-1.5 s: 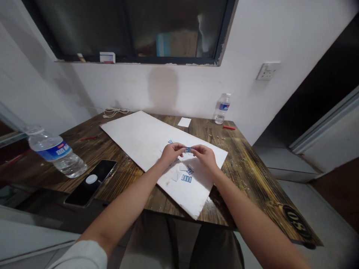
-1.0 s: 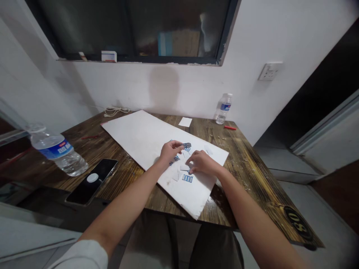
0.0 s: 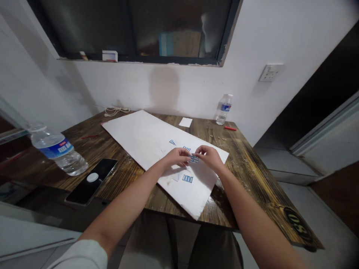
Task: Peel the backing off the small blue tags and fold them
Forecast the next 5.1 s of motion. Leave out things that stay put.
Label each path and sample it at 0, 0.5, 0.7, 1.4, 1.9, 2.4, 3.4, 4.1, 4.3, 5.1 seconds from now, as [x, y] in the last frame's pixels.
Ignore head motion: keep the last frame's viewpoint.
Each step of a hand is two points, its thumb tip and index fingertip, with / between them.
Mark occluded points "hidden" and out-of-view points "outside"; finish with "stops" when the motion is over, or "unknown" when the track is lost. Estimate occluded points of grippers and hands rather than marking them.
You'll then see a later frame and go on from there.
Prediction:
stack of small blue tags: [194, 157] [192, 146] [191, 147] [187, 145] [187, 146] [191, 148] [192, 148] [193, 148] [189, 150] [189, 149]
small blue tag: [187, 179] [187, 179] [187, 179] [187, 178] [187, 168] hidden hidden hidden hidden hidden
small blue tag: [177, 159] [177, 159] [177, 159] [177, 159] [177, 159] [176, 159] [176, 158] [187, 152] hidden hidden
left hand: [193, 160]/[191, 157] [189, 149]/[185, 148] [190, 149]/[186, 149] [186, 147]/[183, 146] [186, 147]/[183, 147] [189, 150]/[186, 150] [178, 157]/[175, 154] [186, 151]/[184, 150] stops
right hand: [194, 154]/[196, 155] [196, 146]/[199, 148] [194, 148]/[197, 150] [187, 181]/[182, 173] [185, 167]/[187, 167] [193, 149]/[196, 152] [195, 149]/[196, 149] [194, 149]/[197, 150] [191, 151]/[194, 152] [191, 151]/[192, 150]

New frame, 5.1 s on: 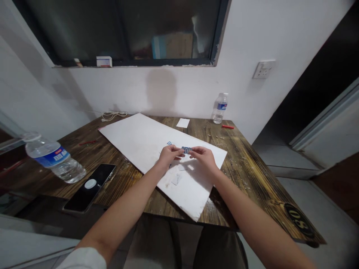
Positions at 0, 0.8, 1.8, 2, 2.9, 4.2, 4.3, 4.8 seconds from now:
stack of small blue tags: [187, 150] [173, 140] [179, 145] [181, 146] [181, 147] [177, 143] [177, 143] [179, 145]
small blue tag: hidden [165, 164] [173, 165] [173, 165] [176, 165] hidden hidden hidden
left hand: [186, 150]/[180, 151] [172, 141]/[170, 140] [178, 146]/[176, 144] [179, 147]/[177, 145] [180, 147]/[178, 146] [176, 144]/[173, 144] [176, 144]/[173, 144] [179, 146]/[176, 145]
right hand: [188, 152]/[190, 151] [171, 177]/[167, 169] [178, 167]/[177, 166] [178, 166]/[177, 164] [181, 164]/[181, 164] [186, 158]/[185, 155] [187, 157]/[186, 156] [189, 157]/[190, 155]

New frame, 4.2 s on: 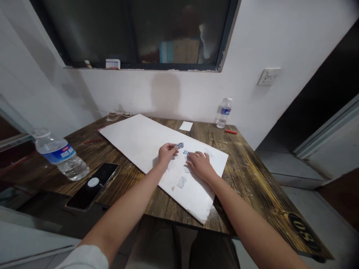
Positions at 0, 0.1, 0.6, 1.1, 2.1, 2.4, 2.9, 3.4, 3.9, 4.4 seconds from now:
stack of small blue tags: [180, 145] [180, 145] [183, 147] [185, 151] [189, 154] stops
left hand: [179, 146]/[176, 146] [179, 147]/[176, 146] [182, 149]/[179, 147] [184, 152]/[182, 151] [185, 152]/[185, 150] [170, 149]/[171, 142] [174, 151]/[175, 148] [173, 151]/[177, 150] [174, 145]/[174, 143] [188, 155]/[185, 156]
right hand: [188, 161]/[187, 158] [190, 160]/[188, 159] [192, 160]/[192, 158] [194, 155]/[193, 157] [191, 153]/[191, 156] stops

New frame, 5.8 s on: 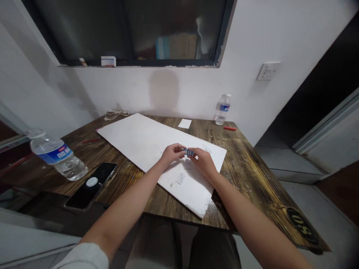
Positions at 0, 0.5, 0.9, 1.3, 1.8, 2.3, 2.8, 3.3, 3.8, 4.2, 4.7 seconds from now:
stack of small blue tags: [190, 152] [190, 153] [188, 151] [188, 151] [201, 140] [207, 138] [206, 138] [198, 143] [188, 150] [182, 145] [182, 145]
left hand: [186, 153]/[186, 149] [188, 155]/[183, 153] [187, 152]/[182, 151] [187, 152]/[183, 151] [168, 145]/[170, 140] [180, 155]/[184, 151] [182, 156]/[186, 151] [185, 152]/[186, 148] [188, 152]/[187, 151] [182, 147]/[181, 147] [182, 147]/[181, 147]
right hand: [190, 156]/[187, 150] [190, 156]/[186, 151] [191, 151]/[190, 148] [190, 152]/[190, 152] [206, 142]/[206, 142] [211, 140]/[211, 141] [211, 141]/[211, 141] [202, 144]/[202, 144] [191, 151]/[192, 152] [210, 144]/[210, 139] [212, 153]/[208, 149]

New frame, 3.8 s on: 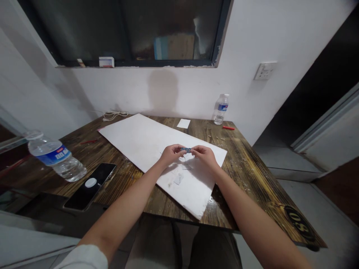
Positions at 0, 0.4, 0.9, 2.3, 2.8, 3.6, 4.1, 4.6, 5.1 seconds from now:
stack of small blue tags: [187, 150] [181, 145] [180, 145] [188, 154] [189, 155] [189, 152] [188, 151] [185, 148] [184, 148]
left hand: [186, 152]/[186, 151] [181, 147]/[180, 147] [180, 147]/[180, 147] [188, 158]/[187, 156] [188, 161]/[189, 159] [187, 153]/[187, 154] [186, 152]/[185, 152] [183, 149]/[181, 149] [183, 149]/[181, 150]
right hand: [190, 151]/[190, 152] [208, 144]/[208, 139] [210, 153]/[207, 149] [190, 152]/[193, 155] [187, 155]/[191, 155] [188, 155]/[187, 150] [194, 150]/[191, 146] [204, 152]/[203, 146] [207, 149]/[204, 151]

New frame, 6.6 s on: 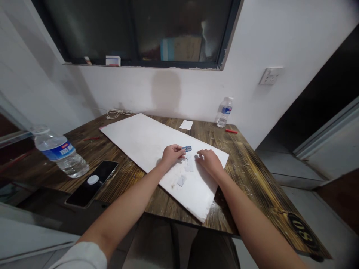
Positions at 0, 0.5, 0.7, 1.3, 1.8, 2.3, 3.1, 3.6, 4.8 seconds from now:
left hand: [187, 150]/[183, 151] [187, 150]/[183, 151] [187, 151]/[184, 152] [190, 156]/[188, 155] [185, 150]/[184, 150] [186, 150]/[183, 150] [190, 154]/[186, 155] [193, 157]/[189, 157] [185, 149]/[183, 149]
right hand: [198, 159]/[197, 154] [202, 156]/[197, 153] [197, 154]/[193, 153] [195, 153]/[194, 152] [199, 161]/[198, 161] [202, 160]/[197, 161] [193, 154]/[194, 154] [192, 153]/[196, 155] [193, 164]/[189, 162]

